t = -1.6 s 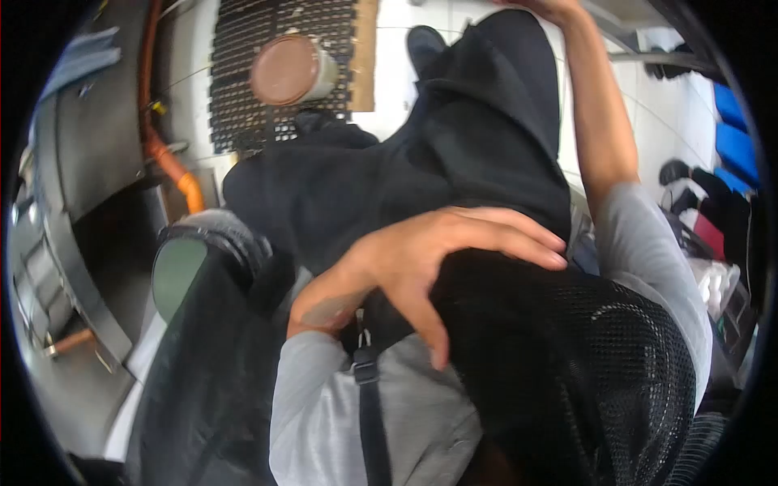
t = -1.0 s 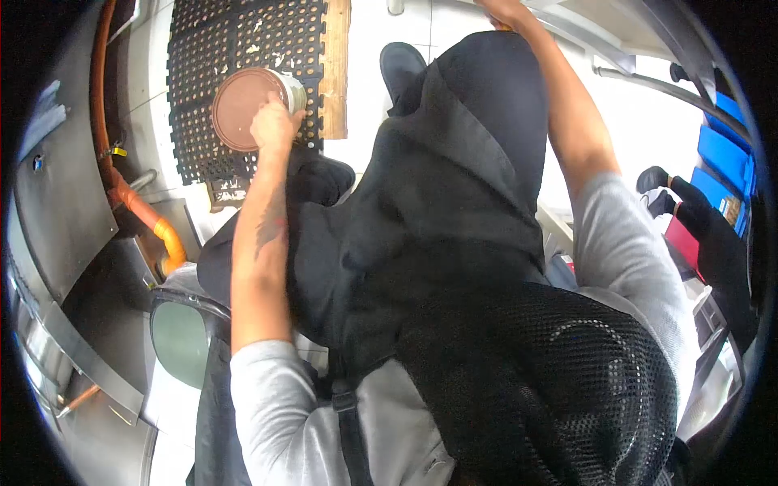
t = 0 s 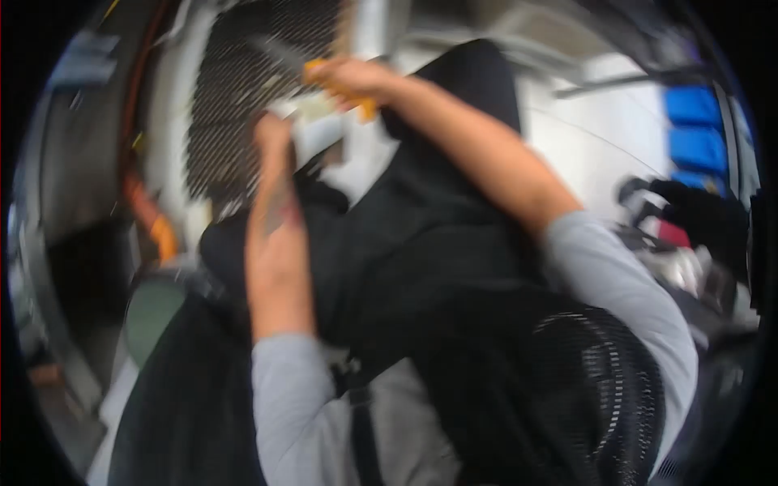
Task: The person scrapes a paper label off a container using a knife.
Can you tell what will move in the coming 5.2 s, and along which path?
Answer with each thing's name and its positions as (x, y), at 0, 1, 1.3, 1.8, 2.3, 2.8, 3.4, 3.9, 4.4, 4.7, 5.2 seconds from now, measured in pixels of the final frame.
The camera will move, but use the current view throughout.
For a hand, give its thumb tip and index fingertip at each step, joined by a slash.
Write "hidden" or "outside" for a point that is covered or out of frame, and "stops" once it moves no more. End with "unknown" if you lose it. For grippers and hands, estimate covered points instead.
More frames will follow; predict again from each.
white plastic tub with brown lid: (304, 126) (282, 97) (280, 98) (275, 98) (277, 97) (275, 100) (273, 97) (276, 94) (278, 95) (276, 94) (282, 102)
knife with yellow handle: (309, 73) (308, 102) (301, 101) (288, 94) (288, 101) (291, 89) (304, 86) (296, 87) (289, 96) (291, 94) (296, 95)
left hand: (296, 112)/(276, 115) (286, 96)/(270, 104) (274, 98)/(267, 111) (277, 99)/(272, 112) (274, 98)/(271, 111) (267, 99)/(264, 114) (274, 98)/(269, 111) (281, 90)/(275, 104) (275, 96)/(270, 112) (268, 99)/(266, 116) (276, 96)/(239, 112)
right hand: (309, 73)/(311, 83) (312, 105)/(319, 99) (305, 102)/(312, 100) (300, 97)/(302, 94) (307, 102)/(307, 97) (299, 99)/(299, 95) (311, 95)/(311, 92) (303, 93)/(303, 88) (303, 100)/(302, 97) (296, 101)/(297, 100) (309, 104)/(306, 99)

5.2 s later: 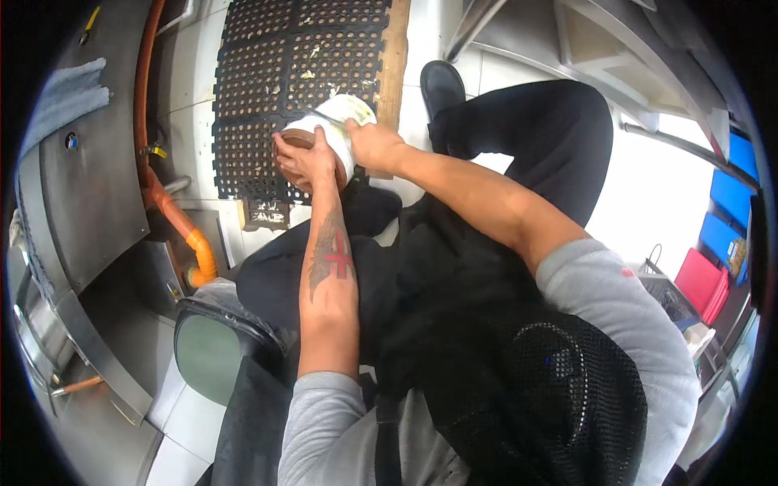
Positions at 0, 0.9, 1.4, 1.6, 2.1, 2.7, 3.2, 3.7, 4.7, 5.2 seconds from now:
knife with yellow handle: (342, 125) (356, 107) (348, 109) (347, 113) (353, 106) (338, 121) (331, 129) (338, 121) (340, 121) (364, 117)
left hand: (316, 122)/(273, 136) (303, 127)/(267, 136) (308, 125)/(267, 131) (307, 121)/(268, 130) (292, 129)/(262, 139) (292, 127)/(264, 144) (287, 130)/(264, 148) (293, 127)/(264, 142) (295, 128)/(266, 141) (315, 124)/(270, 127)
right hand: (358, 140)/(354, 129) (361, 125)/(359, 118) (360, 126)/(357, 117) (359, 123)/(358, 115) (367, 120)/(364, 112) (350, 129)/(346, 122) (352, 128)/(350, 122) (358, 121)/(356, 116) (361, 127)/(359, 122) (370, 108)/(373, 101)

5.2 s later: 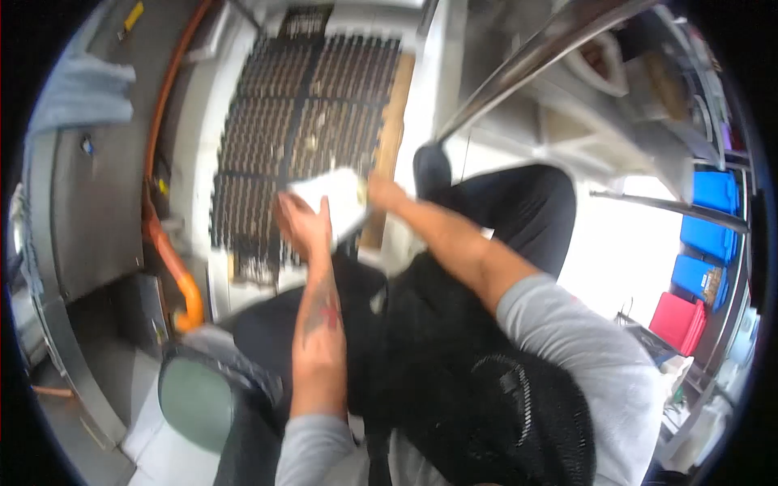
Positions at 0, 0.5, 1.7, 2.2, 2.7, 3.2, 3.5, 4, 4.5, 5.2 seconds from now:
white plastic tub with brown lid: (323, 208) (308, 213) (295, 211) stops
knife with yellow handle: (362, 192) (385, 173) (317, 244) (346, 179) (357, 183) (361, 189) (356, 190) (346, 197) (346, 215) hidden
left hand: (322, 195)/(280, 191) (329, 205)/(291, 186) (246, 219)/(251, 205) (195, 258)/(189, 254) (336, 286)/(329, 295) outside/(518, 470) outside/(566, 482) outside outside (500, 436)/(518, 384)
right hand: (369, 184)/(371, 178) (394, 185)/(395, 162) (373, 253)/(370, 233) (391, 210)/(389, 188) (388, 208)/(374, 206) (391, 212)/(371, 210) (387, 213)/(369, 211) (377, 218)/(365, 215) (365, 225)/(358, 222) (375, 235)/(368, 226)

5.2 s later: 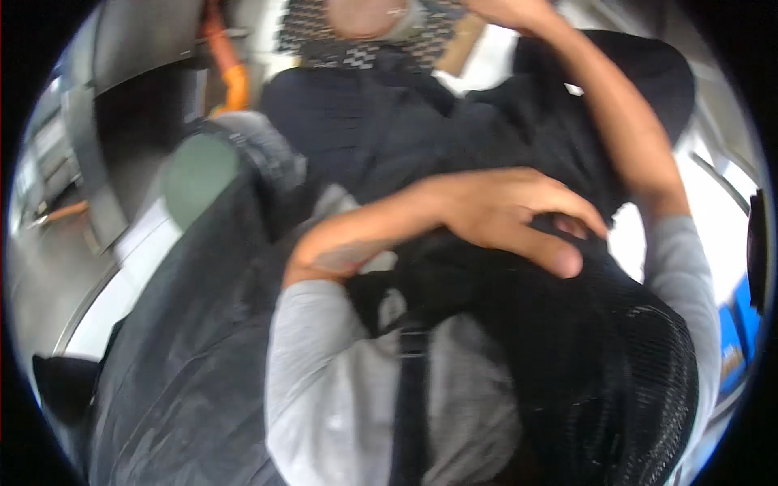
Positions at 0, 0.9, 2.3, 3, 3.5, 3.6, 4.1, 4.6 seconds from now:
white plastic tub with brown lid: (373, 15) (373, 15) (373, 15) (373, 15) (373, 15) (374, 9) outside (410, 22)
knife with yellow handle: hidden outside outside outside outside outside outside (461, 6)
left hand: (560, 289)/(599, 230) (671, 349)/(687, 320) (389, 4)/(372, 10) (379, 3)/(374, 7) outside outside outside outside/(385, 12)
right hand: outside outside outside outside outside outside outside (460, 18)/(460, 13)

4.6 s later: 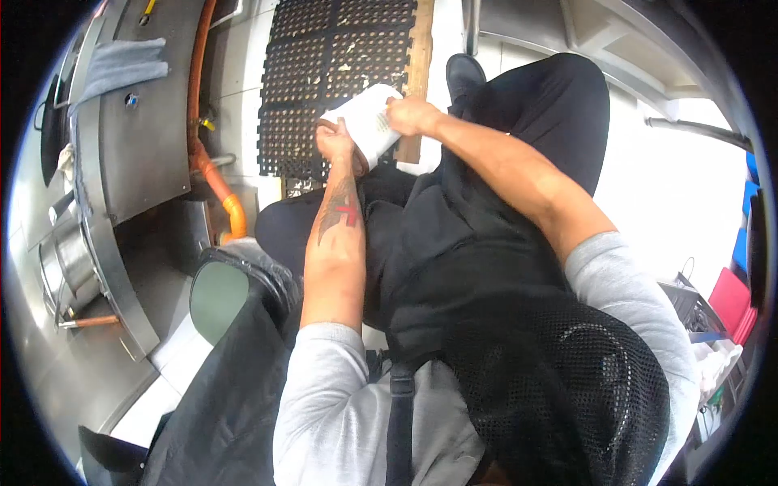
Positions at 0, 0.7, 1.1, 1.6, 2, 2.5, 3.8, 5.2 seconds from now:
knife with yellow handle: (389, 104) (385, 91) (385, 92) (356, 112) (382, 88) (370, 92) (339, 115) (358, 108)
left hand: (345, 112)/(335, 128) (333, 114)/(329, 134) (329, 114)/(326, 135) (324, 108)/(325, 128) (319, 105)/(320, 123) (320, 110)/(315, 129) (307, 112)/(311, 126) (312, 115)/(317, 130)
right hand: (391, 117)/(391, 111) (383, 109)/(384, 103) (390, 113)/(389, 106) (382, 120)/(376, 110) (387, 105)/(385, 97) (382, 101)/(380, 94) (355, 119)/(354, 113) (368, 114)/(368, 108)

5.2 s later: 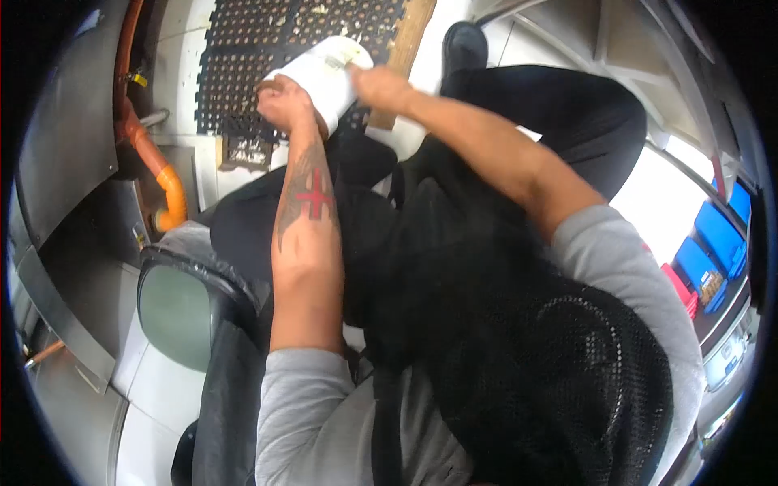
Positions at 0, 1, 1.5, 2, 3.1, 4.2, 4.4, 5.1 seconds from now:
knife with yellow handle: (345, 67) (348, 65) (352, 54) (340, 61) (345, 54) (333, 67) (348, 49) (355, 51)
right hand: (357, 77)/(356, 68) (359, 74)/(361, 63) (364, 65)/(359, 55) (351, 76)/(351, 69) (356, 61)/(355, 54) (359, 72)/(354, 67) (358, 60)/(354, 57) (369, 58)/(367, 53)

